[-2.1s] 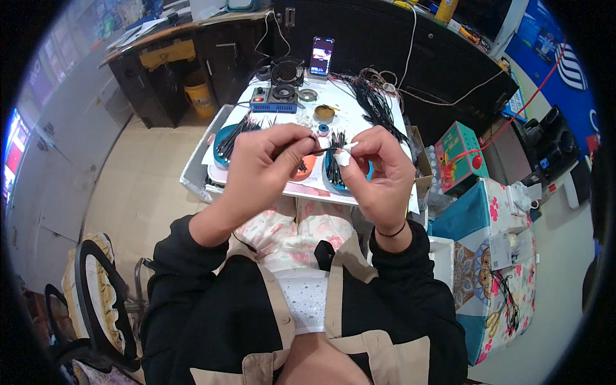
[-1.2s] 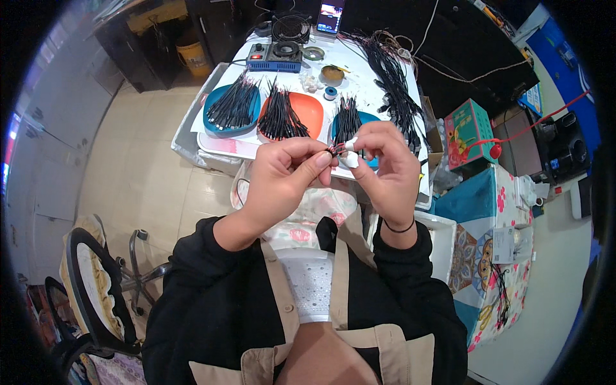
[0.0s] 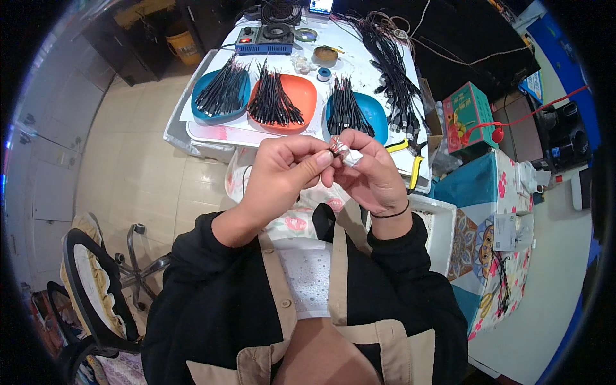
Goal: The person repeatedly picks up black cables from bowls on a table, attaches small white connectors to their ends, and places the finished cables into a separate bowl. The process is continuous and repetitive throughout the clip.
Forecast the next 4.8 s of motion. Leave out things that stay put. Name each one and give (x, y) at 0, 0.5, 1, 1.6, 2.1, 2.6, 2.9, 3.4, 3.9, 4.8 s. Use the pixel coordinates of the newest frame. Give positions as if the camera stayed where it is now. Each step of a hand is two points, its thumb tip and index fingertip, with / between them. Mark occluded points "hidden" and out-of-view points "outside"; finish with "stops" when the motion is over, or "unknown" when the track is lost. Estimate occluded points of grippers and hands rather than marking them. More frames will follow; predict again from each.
black cable bundle: (334, 151) (334, 159) (334, 162) (328, 157) (318, 164) (316, 162) (314, 175) (326, 174) (314, 174) (308, 190)
left hand: (329, 156)/(338, 158) (328, 161)/(339, 164) (327, 164)/(337, 171) (327, 162)/(333, 166) (319, 169)/(321, 178) (316, 167)/(322, 171) (313, 178)/(315, 187) (311, 186)/(317, 173) (304, 182)/(309, 168) (301, 192)/(308, 187)
right hand: (351, 156)/(341, 149) (347, 156)/(332, 144) (345, 154)/(329, 145) (346, 142)/(345, 148) (322, 154)/(333, 161) (363, 131)/(358, 142) (342, 178)/(340, 155) (339, 177)/(335, 170) (337, 181)/(336, 166) (338, 188)/(332, 178)

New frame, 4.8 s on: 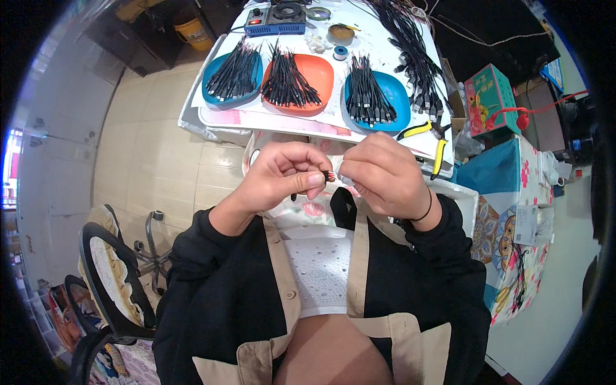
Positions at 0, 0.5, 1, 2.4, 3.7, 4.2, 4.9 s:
black cable bundle: (326, 176) (324, 182) (335, 180) (348, 131) (263, 92) (232, 101) (234, 112)
left hand: (318, 178)/(326, 172) (314, 181)/(326, 173) (312, 188)/(330, 180) (342, 135)/(351, 130) (333, 34)/(335, 31) (268, 14)/(268, 11) (270, 15)/(269, 14)
right hand: (358, 174)/(352, 163) (343, 184)/(342, 172) (347, 180)/(337, 177) (362, 140)/(366, 123) (362, 133)/(361, 114) (363, 137)/(360, 121) (360, 142)/(356, 127)

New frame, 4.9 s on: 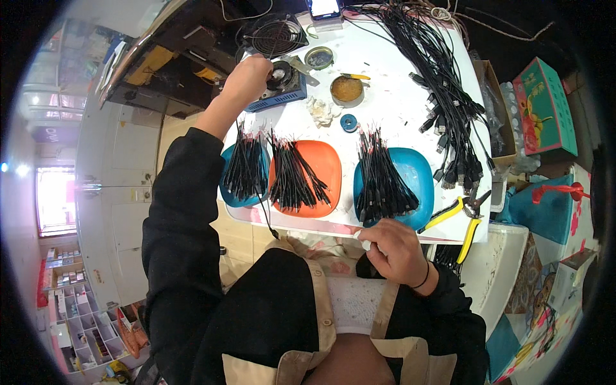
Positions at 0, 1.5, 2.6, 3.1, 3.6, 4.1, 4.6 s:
black cable bundle: (259, 195) (449, 253) hidden hidden hidden hidden hidden
short black cable bunch: hidden (242, 190) (261, 240) (292, 279) (300, 277) (303, 273) (308, 288)
left hand: (266, 75)/(264, 73) (249, 183)/(248, 178) (250, 219)/(258, 213) (285, 271)/(294, 258) (301, 269)/(311, 261) (299, 268)/(311, 262) (301, 277)/(313, 287)
right hand: (370, 246)/(363, 236) (431, 267)/(439, 266) (291, 228)/(292, 219) (314, 278)/(311, 270) (313, 280)/(316, 281) (316, 277)/(317, 273) (317, 280)/(315, 268)

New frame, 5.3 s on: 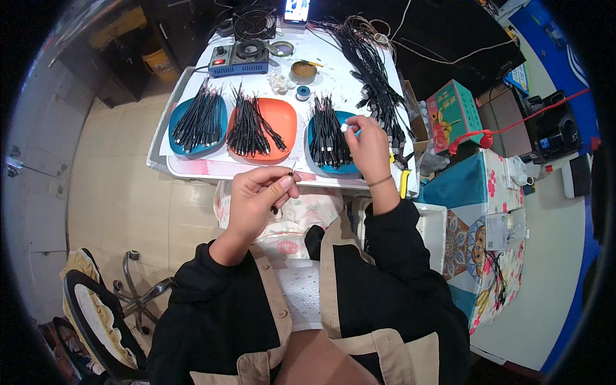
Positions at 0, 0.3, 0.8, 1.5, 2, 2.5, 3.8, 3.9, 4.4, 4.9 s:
short black cable bunch: (285, 185) (284, 182) (290, 184) (322, 181) (313, 179) (311, 183) (310, 177) (309, 175) (314, 109) (162, 145)
short black cable: hidden (348, 125) (332, 174) hidden hidden hidden hidden hidden hidden hidden
long black USB cable: hidden hidden hidden hidden hidden hidden (388, 94) (389, 98) (310, 175) (267, 177)
left hand: (288, 180)/(297, 176) (287, 170)/(295, 168) (293, 155)/(305, 150) (319, 187)/(325, 177) (312, 179)/(320, 173) (306, 180)/(316, 180) (309, 182)/(313, 188) (307, 180)/(312, 187) (312, 88)/(323, 95) (145, 125)/(159, 116)
right hand: (339, 135)/(344, 129) (350, 131)/(355, 133) (335, 161)/(334, 161) (335, 181)/(336, 173) (330, 174)/(331, 165) (323, 177)/(323, 167) (385, 97)/(390, 97) (390, 97)/(395, 100) (317, 209)/(322, 205) (303, 233)/(308, 228)

